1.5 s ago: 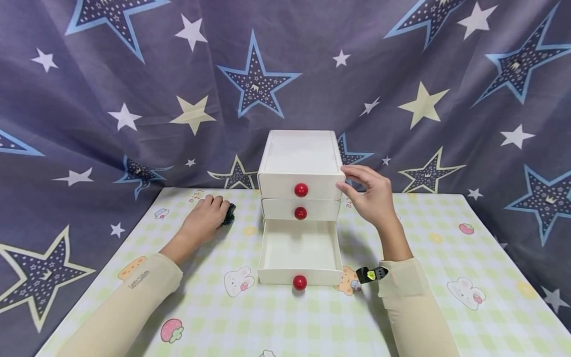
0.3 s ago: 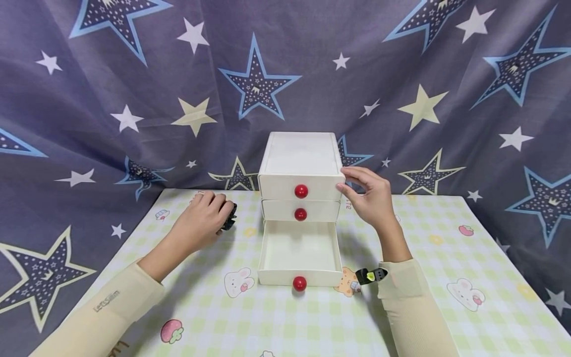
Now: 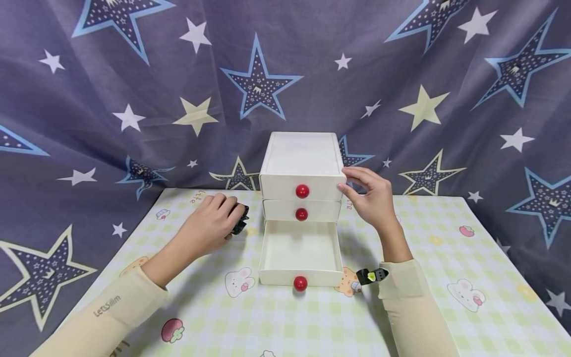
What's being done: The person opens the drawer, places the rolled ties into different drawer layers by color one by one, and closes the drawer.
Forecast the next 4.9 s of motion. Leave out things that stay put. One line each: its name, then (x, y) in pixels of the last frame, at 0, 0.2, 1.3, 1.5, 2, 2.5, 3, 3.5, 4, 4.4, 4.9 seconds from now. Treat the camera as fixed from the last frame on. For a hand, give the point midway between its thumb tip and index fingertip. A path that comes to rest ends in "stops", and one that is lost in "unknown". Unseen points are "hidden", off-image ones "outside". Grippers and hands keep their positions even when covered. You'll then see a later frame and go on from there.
rolled dark blue patterned tie: (240, 219) (246, 221) (283, 230) (289, 234) (299, 239) (304, 241) (305, 243) (305, 244) (305, 245) (304, 246) (300, 245)
left hand: (229, 216) (235, 217) (271, 223) (276, 226) (288, 232) (292, 233) (294, 238) (295, 245) stops

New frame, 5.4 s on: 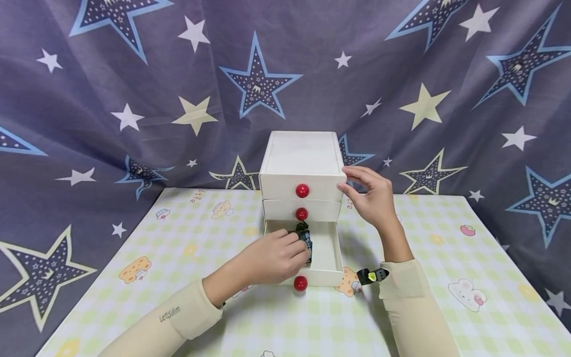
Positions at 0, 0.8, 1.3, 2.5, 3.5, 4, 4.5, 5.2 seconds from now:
left hand: (298, 256) (298, 279) (299, 285) (298, 284) (295, 276) (294, 272) stops

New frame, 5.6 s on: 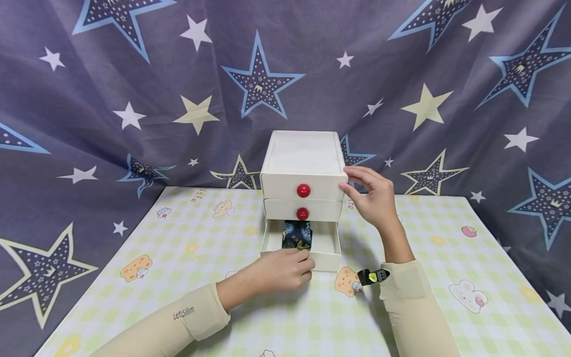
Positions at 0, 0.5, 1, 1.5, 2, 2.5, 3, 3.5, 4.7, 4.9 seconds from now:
white drawer with red knob: (302, 252) (301, 249) (301, 246) (302, 244) (303, 241) (303, 239) (303, 238) (303, 236) (303, 232) (302, 231)
left hand: (297, 267) (296, 264) (295, 260) (295, 255) (296, 253) (296, 250) unknown

